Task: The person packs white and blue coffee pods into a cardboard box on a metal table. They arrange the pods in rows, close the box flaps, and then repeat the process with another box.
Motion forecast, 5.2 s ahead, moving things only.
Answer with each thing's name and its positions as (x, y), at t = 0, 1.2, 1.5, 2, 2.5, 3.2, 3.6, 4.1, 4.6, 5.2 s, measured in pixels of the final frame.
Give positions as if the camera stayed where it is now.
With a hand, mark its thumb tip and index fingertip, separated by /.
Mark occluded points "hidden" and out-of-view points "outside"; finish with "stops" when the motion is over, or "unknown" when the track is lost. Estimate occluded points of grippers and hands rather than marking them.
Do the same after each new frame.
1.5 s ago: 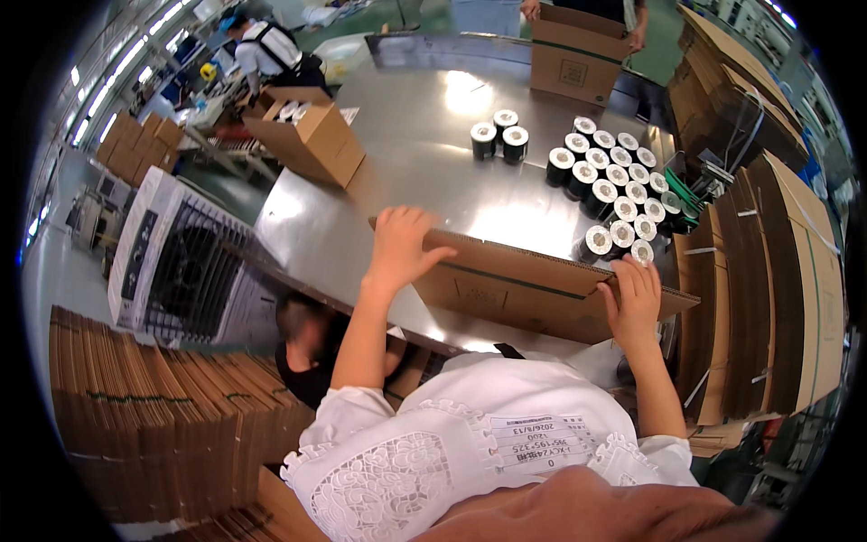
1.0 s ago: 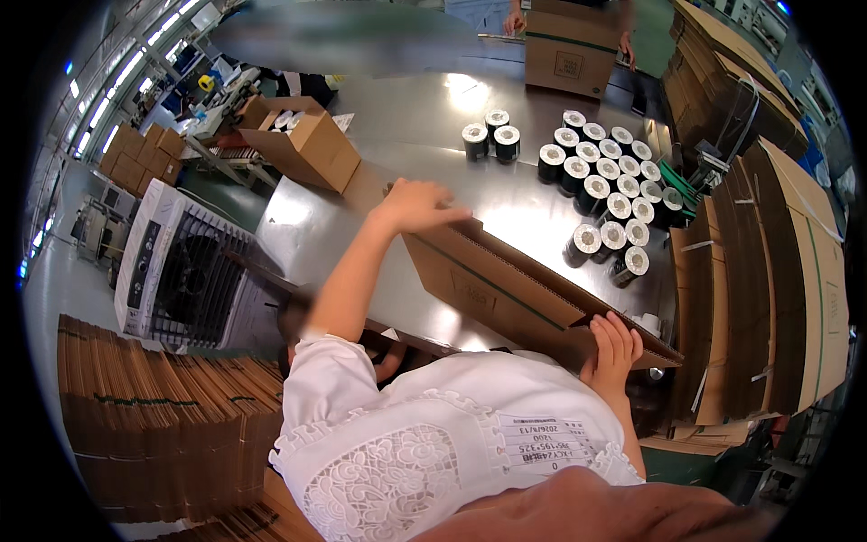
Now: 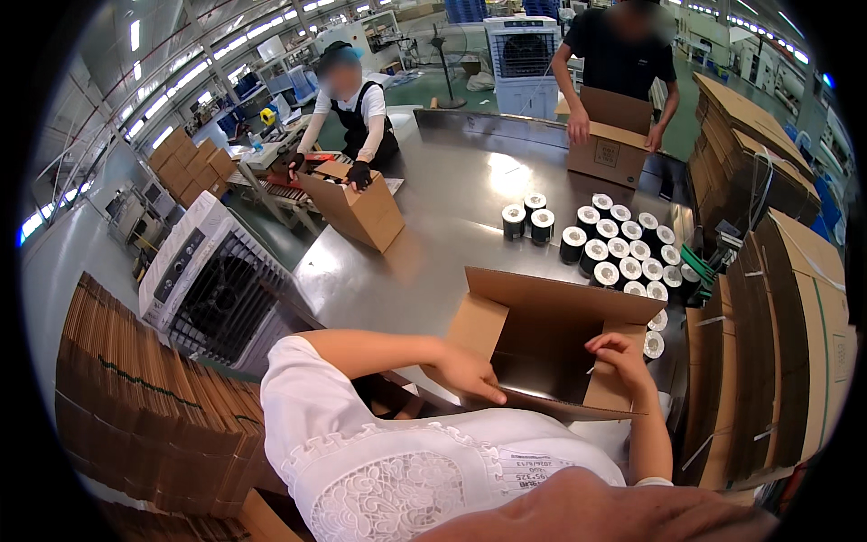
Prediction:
brown cardboard box: (553, 341) (553, 365) (546, 365) (545, 361) (547, 358) (492, 342) (519, 330) (602, 359) (564, 365) (569, 375)
left hand: (503, 396)/(488, 390) (587, 359)/(596, 325) (590, 360)/(600, 326) (583, 359)/(594, 327) (560, 363)/(566, 326) (423, 306)/(424, 285) (413, 288)/(436, 288) (501, 333)/(498, 326) (491, 336)/(488, 295) (486, 336)/(473, 324)
right hand: (601, 348)/(597, 349) (663, 341)/(661, 342) (623, 300)/(630, 297) (600, 316)/(604, 322) (601, 315)/(605, 321) (604, 339)/(598, 341) (620, 343)/(614, 324) (509, 365)/(521, 342) (622, 362)/(651, 326) (658, 428)/(667, 418)

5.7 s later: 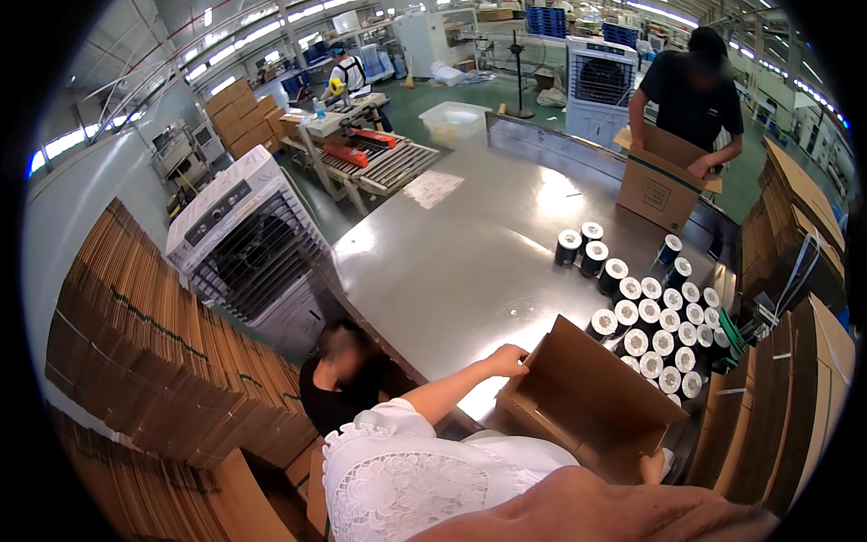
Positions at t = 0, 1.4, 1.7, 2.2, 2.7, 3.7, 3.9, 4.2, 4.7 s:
brown cardboard box: (593, 404) (548, 420) stops
pair of blue and white rolls: hidden (627, 359) (617, 360) (601, 308) (504, 392) (546, 366) stops
pair of blue and white rolls: hidden (656, 386) (652, 389) (722, 373) (547, 411) (550, 392) stops
pair of blue and white rolls: hidden (605, 319) (605, 319) (605, 319) (605, 319) (587, 322) (609, 287) (608, 409) (569, 412)
pair of blue and white rolls: hidden hidden hidden hidden (682, 382) (672, 397) (672, 395) (700, 369) (595, 427)
left hand: (525, 370)/(527, 362) (610, 376)/(620, 366) (613, 373)/(620, 363) (595, 289)/(597, 291) (502, 398)/(506, 392) (577, 322)/(585, 318) (589, 285)/(596, 278) (576, 399)/(576, 401) (551, 430)/(559, 425)
right hand: (641, 453)/(652, 442) (648, 427)/(655, 424) (635, 399)/(657, 387) (709, 402)/(729, 385) (541, 428)/(552, 408) (665, 400)/(681, 394) (666, 402)/(682, 393) (686, 406)/(706, 375) (586, 442)/(592, 431)

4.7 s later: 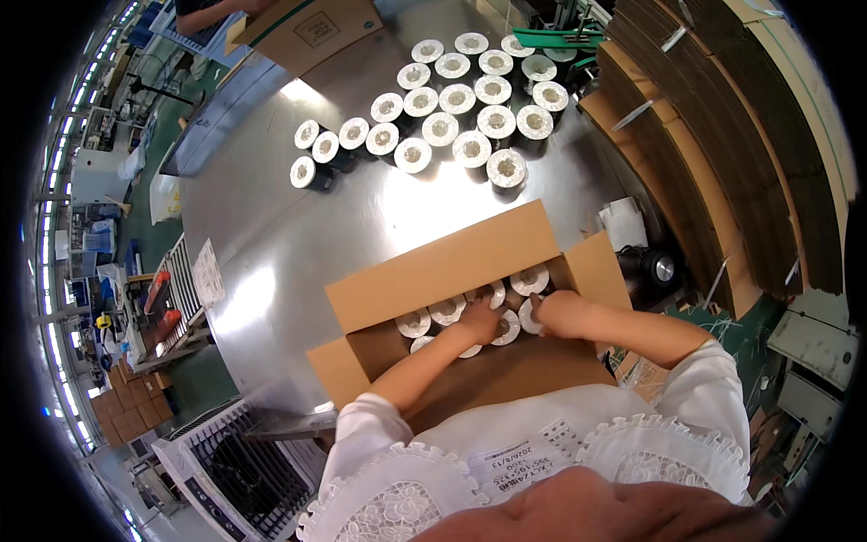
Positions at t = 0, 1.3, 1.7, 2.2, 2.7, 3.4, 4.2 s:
pair of blue and white rolls: (494, 309) hidden (474, 312) stops
pair of blue and white rolls: hidden (428, 370) (384, 345) (395, 354) (389, 349) stops
pair of blue and white rolls: hidden (520, 284) (424, 364) (451, 348) (467, 336) (446, 337) (427, 335)
left hand: (501, 330)/(503, 313) (382, 368)/(386, 351) (410, 354)/(410, 330) (411, 365)/(406, 351) (457, 342)/(433, 307) (434, 324)/(417, 326) (415, 168)/(406, 146)
right hand: (539, 324)/(533, 301) (582, 287)/(574, 255) (459, 379)/(440, 376) (481, 354)/(463, 350) (490, 341)/(473, 337) (457, 356)/(469, 345) (496, 152)/(530, 131)

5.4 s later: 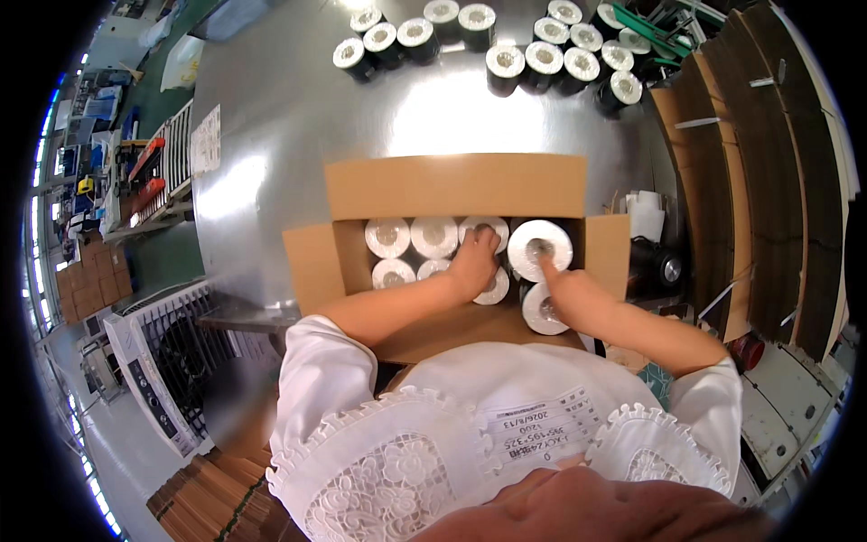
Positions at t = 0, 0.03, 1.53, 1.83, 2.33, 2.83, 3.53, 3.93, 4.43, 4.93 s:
brown cardboard box: (458, 257) (458, 257) (458, 257) (458, 257) (458, 257) (458, 257) (458, 257) (458, 257) (458, 257) (447, 222)
pair of blue and white rolls: (542, 275) (538, 272) (538, 243) (538, 243) (538, 243) (538, 243) (538, 243) (538, 243) hidden hidden
pair of blue and white rolls: (400, 39) (400, 39) (340, 146) (418, 263) (371, 261) stops
pair of blue and white rolls: hidden hidden (566, 100) (606, 72) (434, 256) (424, 264) stops
pair of blue and white rolls: (524, 65) (524, 65) (524, 65) (524, 65) (524, 65) (524, 65) (501, 82) (473, 188) (477, 249) (483, 238)
pair of blue and white rolls: hidden hidden hidden hidden (607, 74) (607, 74) (586, 139) (659, 118) (533, 256) (542, 241)
left hand: (485, 271)/(485, 256) (485, 271)/(485, 256) (290, 136)/(306, 131) (390, 268)/(387, 252) (372, 275)/(374, 266) (460, 94)/(443, 80) (498, 83)/(481, 75) (411, 152)/(443, 134) (479, 261)/(483, 247) (348, 272)/(289, 237)
right hand: (557, 301)/(545, 260) (553, 295)/(543, 255) (566, 116)/(569, 86) (613, 97)/(629, 58) (444, 283)/(439, 236) (577, 95)/(592, 80) (575, 150)/(591, 127) (655, 153)/(677, 121) (535, 286)/(533, 238) (596, 226)/(608, 218)

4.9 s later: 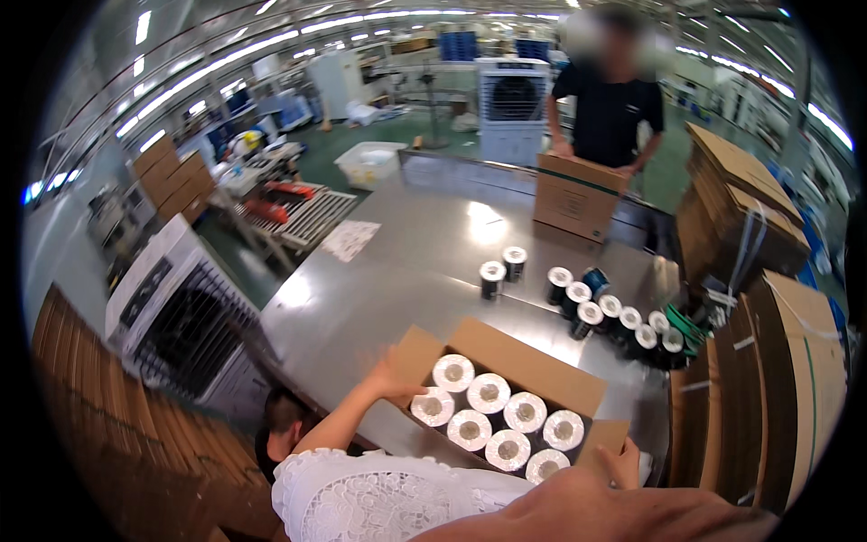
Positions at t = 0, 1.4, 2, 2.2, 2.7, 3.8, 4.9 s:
brown cardboard box: (501, 406) (437, 379) (352, 252) (339, 243) stops
flattened carton with green stripe: (806, 359) (806, 359) (806, 359) (806, 359) (806, 359) (806, 359) (817, 379)
left hand: (420, 394)/(398, 344) (498, 443)/(491, 406) (415, 296)/(401, 267) (454, 411)/(459, 382) (447, 458)/(445, 443) (473, 454)/(480, 434) (471, 463)/(477, 444)
right hand: (600, 445)/(609, 444) (514, 431)/(505, 425) (530, 480)/(538, 474) (556, 465)/(569, 454) (785, 384)/(808, 379) (774, 345)/(785, 333) (774, 352)/(782, 336)

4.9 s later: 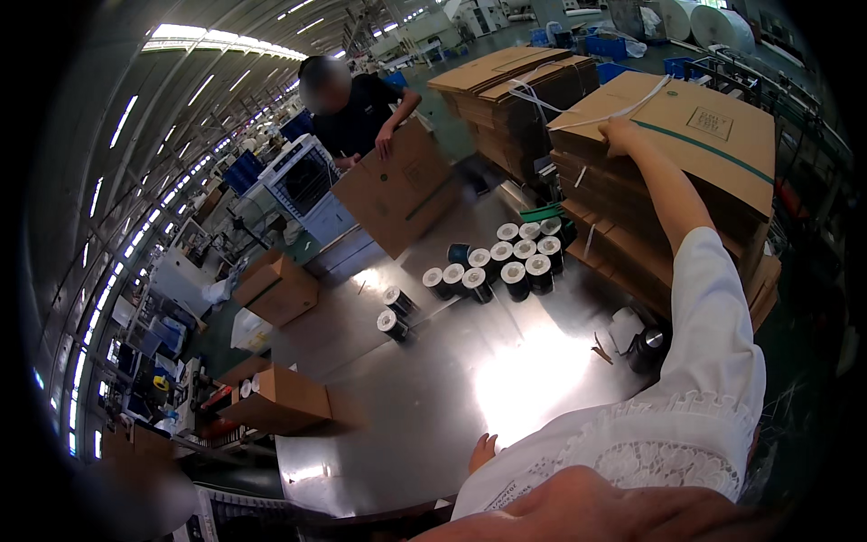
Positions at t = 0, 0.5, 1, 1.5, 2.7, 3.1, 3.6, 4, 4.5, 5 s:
brown cardboard box: hidden (666, 177) (670, 180) (678, 170) (541, 240) (476, 407) (461, 423) (468, 417) (477, 387) (502, 363)
flattened carton with green stripe: (675, 125) (681, 146) (678, 144) (679, 146) (676, 155) stops
left hand: (504, 450)/(494, 435) (512, 443)/(510, 427) (517, 362)/(515, 345) (558, 181)/(547, 177) (404, 353)/(390, 330) (374, 457)/(349, 451) (351, 444)/(343, 449) (362, 437)/(351, 440) (361, 431)/(352, 422) (400, 418)/(389, 408)
right hand: (614, 155)/(610, 139) (659, 201)/(657, 184) (771, 173)/(792, 180) (770, 182)/(790, 176) (708, 255)/(709, 251) (596, 304)/(593, 308) (584, 319)/(583, 318) (569, 344)/(568, 327) (556, 347)/(561, 322) (587, 323)/(605, 333)

